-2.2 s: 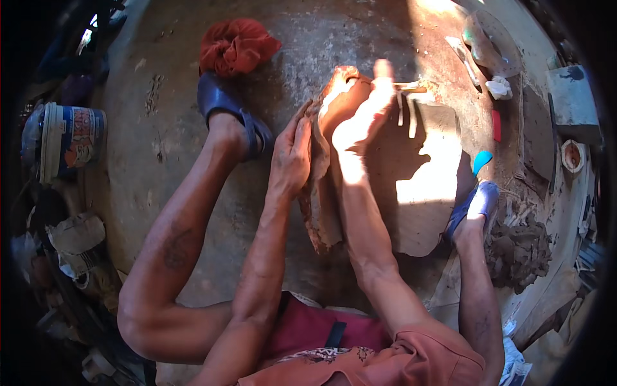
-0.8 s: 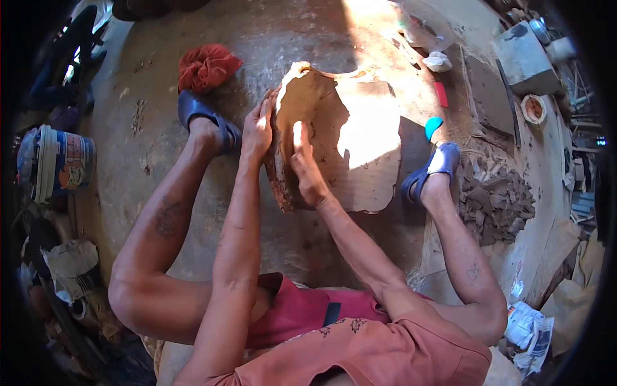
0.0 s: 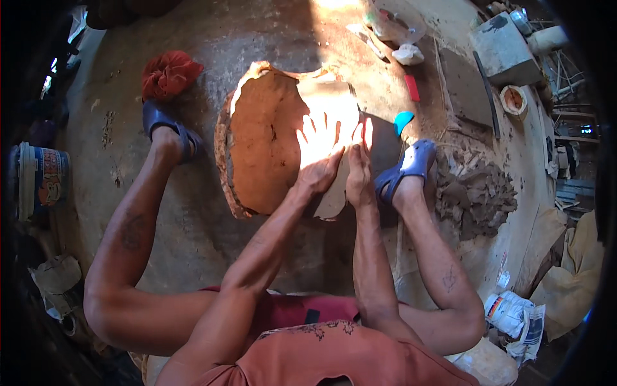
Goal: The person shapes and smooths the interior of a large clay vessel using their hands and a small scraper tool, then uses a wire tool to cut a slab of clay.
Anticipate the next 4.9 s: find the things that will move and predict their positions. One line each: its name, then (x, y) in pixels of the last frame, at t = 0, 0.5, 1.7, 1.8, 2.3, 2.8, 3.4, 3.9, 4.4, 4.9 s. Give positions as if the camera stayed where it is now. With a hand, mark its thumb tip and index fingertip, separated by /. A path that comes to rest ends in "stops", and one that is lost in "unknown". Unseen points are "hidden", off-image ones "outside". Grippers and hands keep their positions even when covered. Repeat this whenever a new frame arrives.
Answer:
large clay-lined vessel mold: (289, 145) (295, 146) (281, 141) (278, 142) (278, 138) (280, 135) (273, 134) (275, 138) (262, 145) (280, 139)
left hand: (340, 148)/(332, 123) (322, 127)/(300, 101) (315, 33)/(287, 10) (307, 44)/(274, 19) (332, 64)/(292, 42) (345, 113)/(321, 83) (255, 106)/(213, 80) (206, 107)/(219, 103) (203, 120)/(208, 111) (202, 107)/(217, 103)
right hand: (360, 142)/(350, 122) (365, 142)/(358, 124) (411, 132)/(392, 130) (411, 132)/(393, 130) (406, 130)/(391, 129) (404, 130)/(388, 130) (395, 108)/(383, 98) (297, 89)/(276, 104) (279, 100)/(268, 119) (245, 123)/(243, 123)

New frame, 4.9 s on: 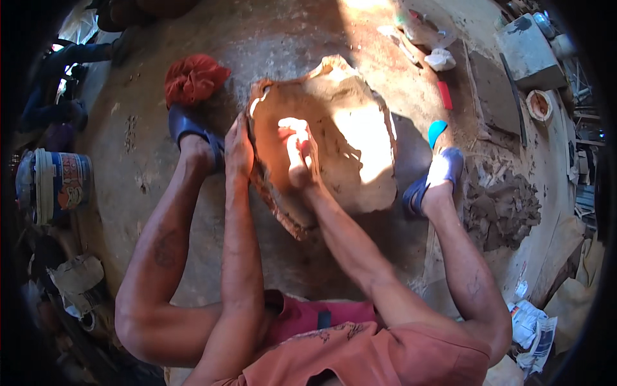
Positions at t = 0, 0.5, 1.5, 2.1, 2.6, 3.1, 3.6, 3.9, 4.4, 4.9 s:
large clay-lined vessel mold: (324, 150) (333, 147) (333, 146) (333, 148) (333, 140) (337, 145) (339, 146) (332, 150) (317, 147) (296, 130)
left hand: (241, 112)/(256, 108) (252, 114)/(262, 109) (253, 115)/(263, 108) (255, 115)/(263, 107) (283, 71)/(274, 71) (287, 78)/(284, 76) (307, 86)/(290, 71) (313, 87)/(295, 73) (285, 67)/(278, 70) (283, 80)/(270, 67)
right hand: (288, 132)/(285, 131) (335, 140)/(335, 154) (278, 62)/(283, 40) (288, 64)/(275, 49) (334, 72)/(348, 54) (326, 85)/(343, 66) (326, 85)/(344, 66) (328, 82)/(348, 66) (316, 66)/(329, 50) (348, 74)/(358, 52)

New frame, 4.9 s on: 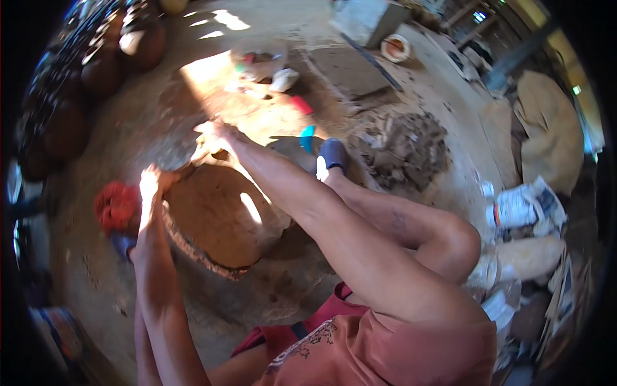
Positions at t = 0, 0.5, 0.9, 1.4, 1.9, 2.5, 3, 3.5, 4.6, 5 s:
large clay-lined vessel mold: (222, 210) (231, 213) (234, 213) (240, 205) (240, 205) (240, 205) (240, 205) (240, 205) (248, 205) (254, 203)
lump of gray clay: hidden hidden (418, 139) (422, 117) (293, 159) (290, 202) (268, 198) (229, 174) (208, 172) (216, 169)
left hand: (195, 178)/(181, 173) (161, 194)/(170, 192) (168, 195)/(175, 193) (170, 182)/(166, 176) (257, 134)/(265, 112) (266, 211)/(244, 110) (212, 185)/(235, 117) (196, 156)/(182, 137) (186, 193)/(189, 187) (185, 198)/(191, 192)
right hand: (229, 152)/(229, 132) (404, 134)/(424, 135) (415, 140)/(422, 139) (418, 114)/(426, 116) (288, 127)/(296, 85) (304, 135)/(267, 88) (241, 182)/(267, 97) (238, 193)/(232, 149) (220, 176)/(204, 175) (221, 180)/(207, 179)

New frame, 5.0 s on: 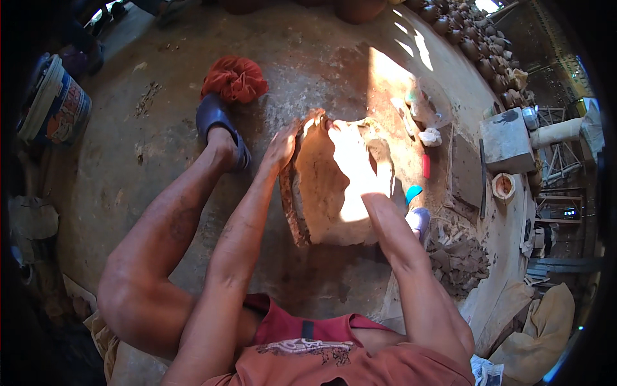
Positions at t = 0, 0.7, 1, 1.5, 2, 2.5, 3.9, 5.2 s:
lump of gray clay: (332, 126) (334, 124) (331, 124) (329, 127) (341, 125) (344, 125) hidden hidden
left hand: (280, 120)/(282, 119) (291, 119)/(292, 118) (290, 117)/(292, 119) (293, 123)/(293, 125) (297, 116)/(298, 122) (294, 119)/(296, 127) (284, 126)/(288, 136) (278, 127)/(281, 134)
right hand: (324, 137)/(313, 124) (335, 133)/(337, 127) (345, 137)/(346, 131) (344, 132)/(342, 120) (357, 127)/(351, 115) (425, 122)/(433, 129) (347, 140)/(344, 119) (315, 132)/(310, 117)

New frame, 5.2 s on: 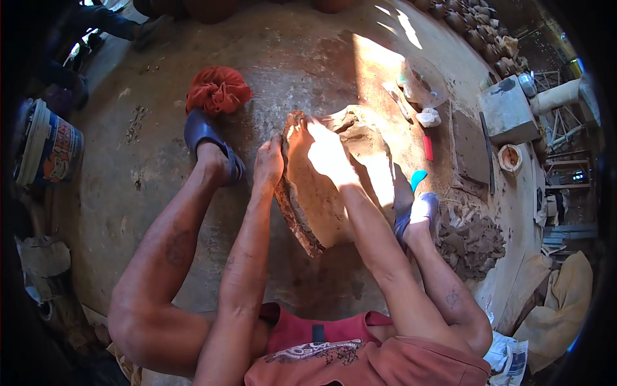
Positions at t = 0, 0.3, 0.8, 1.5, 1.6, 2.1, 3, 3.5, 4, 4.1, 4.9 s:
left hand: (275, 135)/(280, 141) (272, 136)/(278, 140) (269, 137)/(278, 145) (275, 134)/(277, 142) (274, 135)/(278, 143) (276, 135)/(279, 143) (279, 134)/(281, 137) (283, 136)/(286, 136) (300, 144)/(296, 131) (299, 139)/(299, 129) (269, 136)/(277, 137)
right hand: (313, 134)/(306, 120) (306, 143)/(309, 121) (325, 145)/(321, 120) (343, 114)/(362, 109) (344, 114)/(358, 111) (342, 113)/(351, 116) (315, 151)/(317, 119) (356, 134)/(364, 121) (338, 137)/(343, 131) (331, 142)/(337, 138) (478, 165)/(472, 172)

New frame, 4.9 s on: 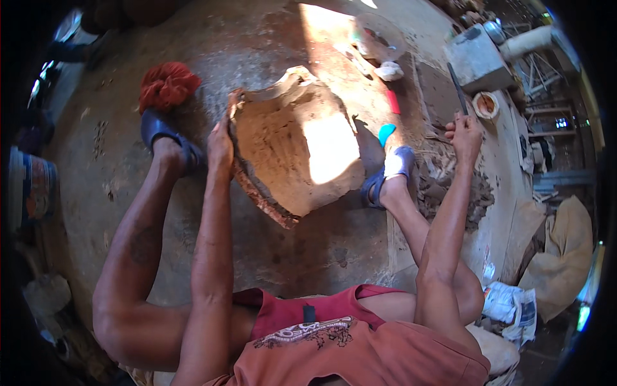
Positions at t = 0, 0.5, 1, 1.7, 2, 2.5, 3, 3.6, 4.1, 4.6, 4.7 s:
large clay-lined vessel mold: (295, 147) (282, 151) (275, 155) (280, 161) (282, 163) (282, 171) (292, 159) (292, 152) stops
teal plastic scraper: (387, 133) (387, 133) (387, 133) (384, 128) (376, 122) (389, 66) (398, 18) (291, 89) (271, 107) (256, 140) (256, 152)
left hand: (225, 116)/(235, 116) (213, 121)/(220, 118) (204, 128)/(209, 122) (206, 127)/(211, 122) (207, 130)/(212, 124) (203, 153)/(206, 147) (222, 138)/(226, 132) (229, 124)/(236, 123) (226, 124)/(236, 121) (227, 116)/(240, 116) (225, 115)/(237, 117)
right hand: (451, 111)/(447, 119) (359, 121)/(361, 119) (468, 186)/(476, 186) (379, 139)/(384, 131) (383, 135)/(384, 125) (392, 47)/(392, 44) (401, 26)/(404, 20) (308, 107)/(304, 91) (276, 112)/(275, 108) (271, 149)/(263, 141) (271, 159)/(262, 150)

